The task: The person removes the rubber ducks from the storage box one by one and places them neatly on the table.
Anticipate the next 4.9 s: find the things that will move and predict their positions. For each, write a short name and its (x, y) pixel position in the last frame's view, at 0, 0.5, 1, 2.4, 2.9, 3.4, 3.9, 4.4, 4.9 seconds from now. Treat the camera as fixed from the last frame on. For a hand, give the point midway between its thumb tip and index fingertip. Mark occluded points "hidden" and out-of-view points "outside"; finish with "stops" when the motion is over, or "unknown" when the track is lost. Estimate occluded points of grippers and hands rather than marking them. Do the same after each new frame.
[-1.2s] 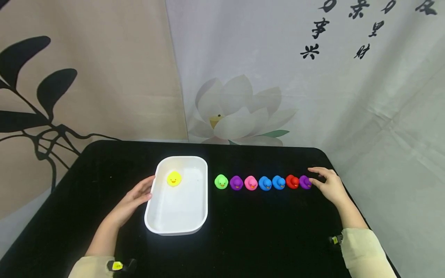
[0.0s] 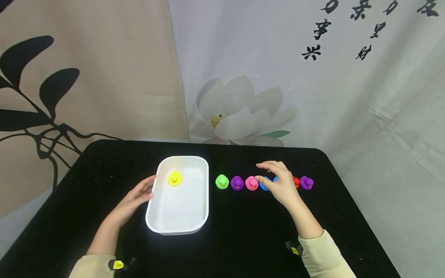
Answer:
yellow rubber duck: (175, 178) (175, 178) (175, 178) (174, 179) (174, 179) (173, 179) (175, 177) (180, 173) (190, 172)
right hand: (252, 171) (224, 171) (196, 175) (171, 175) (169, 176) (169, 176) (170, 174) (175, 171) (185, 171)

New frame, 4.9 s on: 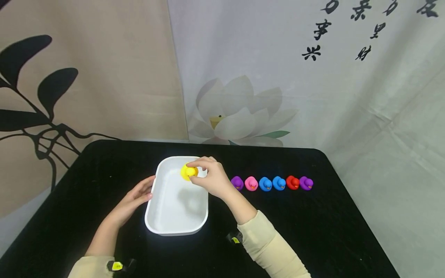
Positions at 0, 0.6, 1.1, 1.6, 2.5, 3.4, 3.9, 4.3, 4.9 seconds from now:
yellow rubber duck: (189, 172) (215, 175) (238, 180) (258, 181) (295, 180) (317, 179) (321, 180) (321, 181) (319, 183)
right hand: (185, 171) (212, 176) (235, 180) (256, 181) (294, 180) (316, 178) (321, 178) (320, 179) (317, 181)

